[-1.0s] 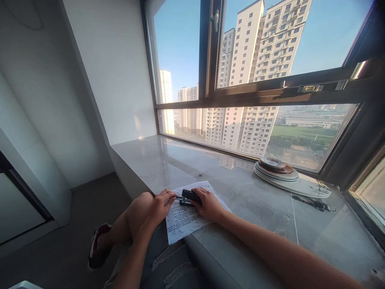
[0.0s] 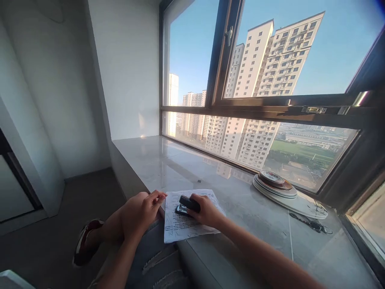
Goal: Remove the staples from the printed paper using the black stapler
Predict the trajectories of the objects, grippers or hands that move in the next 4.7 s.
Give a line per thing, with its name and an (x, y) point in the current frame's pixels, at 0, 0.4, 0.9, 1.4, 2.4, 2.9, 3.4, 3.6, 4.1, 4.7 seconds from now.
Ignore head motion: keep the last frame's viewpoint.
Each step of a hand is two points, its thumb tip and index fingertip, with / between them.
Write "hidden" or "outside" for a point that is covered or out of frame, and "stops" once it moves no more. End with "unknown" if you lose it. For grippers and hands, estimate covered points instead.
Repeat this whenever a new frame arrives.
black stapler: (188, 206) (186, 218) (170, 216) (170, 216) (170, 216) (170, 216) (202, 193) (229, 193) (229, 196) (235, 198)
printed paper sheet: (190, 216) (214, 217) (201, 213) (174, 220) (184, 216) (184, 216) (188, 208) (189, 208) (195, 205) (200, 206)
left hand: (164, 198)/(167, 198) (160, 198)/(165, 200) (156, 194)/(161, 198) (152, 192)/(156, 197) (161, 199)/(166, 200) (170, 206)/(174, 205) stops
right hand: (189, 212)/(190, 206) (213, 194)/(213, 203) (188, 191)/(184, 183) (164, 196)/(161, 184) (183, 190)/(182, 190) (188, 179)/(187, 184) (211, 195)/(212, 191) (232, 195)/(230, 190) (230, 203)/(226, 199) (223, 205)/(219, 200)

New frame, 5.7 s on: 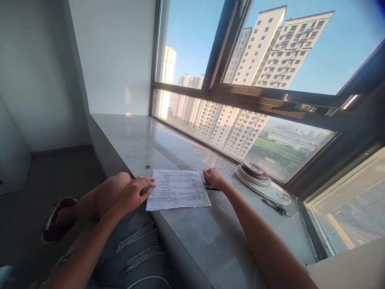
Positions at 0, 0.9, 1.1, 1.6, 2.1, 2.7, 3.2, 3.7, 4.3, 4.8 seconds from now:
black stapler: (211, 183) (207, 183) (207, 183) (208, 183) (207, 183) (207, 183) (206, 186) (210, 181) (218, 178) (173, 185)
right hand: (202, 170)/(207, 181) (201, 170)/(207, 181) (201, 170)/(207, 181) (202, 171)/(207, 182) (202, 171)/(207, 181) (201, 171)/(206, 182) (198, 173)/(201, 180) (207, 168)/(210, 176) (214, 177)/(218, 174) (169, 184)/(174, 180)

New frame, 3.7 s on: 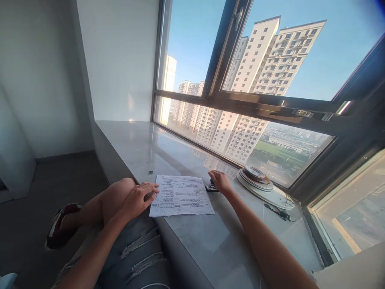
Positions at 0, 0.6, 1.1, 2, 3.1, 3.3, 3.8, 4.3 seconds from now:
black stapler: (212, 185) (221, 183) (177, 190) (180, 192) (173, 187) (181, 185) (179, 188) (181, 189)
small strip of staples: hidden hidden hidden hidden (155, 180) (140, 183) (166, 189) hidden
left hand: (157, 195)/(160, 193) (155, 194)/(160, 194) (154, 194)/(159, 194) (154, 192)/(160, 181) (150, 185)/(151, 182) (145, 182)/(145, 179) (174, 193)/(168, 191) (151, 174)/(154, 169)
right hand: (209, 173)/(212, 181) (216, 182)/(220, 179) (173, 189)/(177, 186) (193, 193)/(180, 186) (179, 194)/(172, 186) (180, 190)/(178, 180) (171, 200)/(166, 195) (187, 167)/(186, 166)

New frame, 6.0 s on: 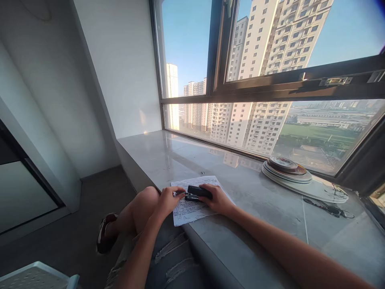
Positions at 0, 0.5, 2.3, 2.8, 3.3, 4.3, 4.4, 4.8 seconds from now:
black stapler: (199, 194) (199, 194) (183, 203) (183, 203) (183, 203) (193, 194) (209, 181) (234, 182)
printed paper sheet: (197, 200) (197, 200) (230, 203) (195, 203) (188, 206) (199, 197) stops
left hand: (185, 193)/(187, 191) (180, 194)/(182, 191) (161, 186)/(168, 191) unknown
right hand: (199, 198)/(197, 189) (200, 197)/(198, 190) (214, 182)/(211, 179) (183, 184)/(178, 176) (180, 184)/(177, 174) (201, 193)/(195, 185) (212, 183)/(207, 176) (235, 186)/(227, 178)

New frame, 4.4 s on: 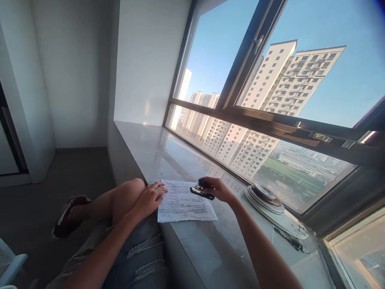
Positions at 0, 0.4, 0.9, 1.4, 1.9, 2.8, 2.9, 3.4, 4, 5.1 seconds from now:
black stapler: (203, 189) (223, 197) (222, 197) (220, 197) (217, 198) (217, 197) (216, 198) (214, 201) (216, 198) (182, 194)
right hand: (202, 192)/(198, 184) (221, 200)/(215, 191) (216, 195)/(211, 194) (210, 184)/(217, 194) (209, 185)/(215, 196) (208, 182)/(211, 192) (207, 183)/(210, 193) (203, 187)/(206, 195) (209, 185)/(208, 188) (178, 194)/(179, 190)

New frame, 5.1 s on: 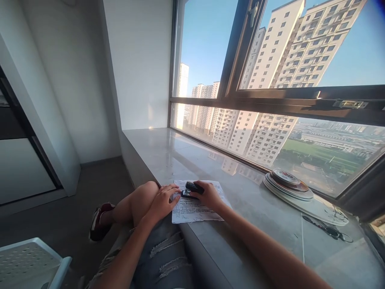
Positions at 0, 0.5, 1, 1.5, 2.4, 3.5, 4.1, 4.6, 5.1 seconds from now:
small strip of staples: hidden hidden hidden hidden (168, 187) (203, 175) stops
left hand: (179, 195)/(182, 192) (180, 196)/(181, 186) (180, 196)/(183, 186) (179, 195)/(182, 185) (170, 186)/(170, 183) (172, 173)/(174, 172) (173, 177)/(174, 177) (171, 170)/(173, 173) (172, 174)/(174, 173)
right hand: (190, 192)/(191, 187) (209, 193)/(199, 185) (209, 194)/(198, 186) (202, 193)/(196, 186) (201, 190)/(198, 184) (202, 176)/(202, 177) (202, 165)/(202, 168) unknown

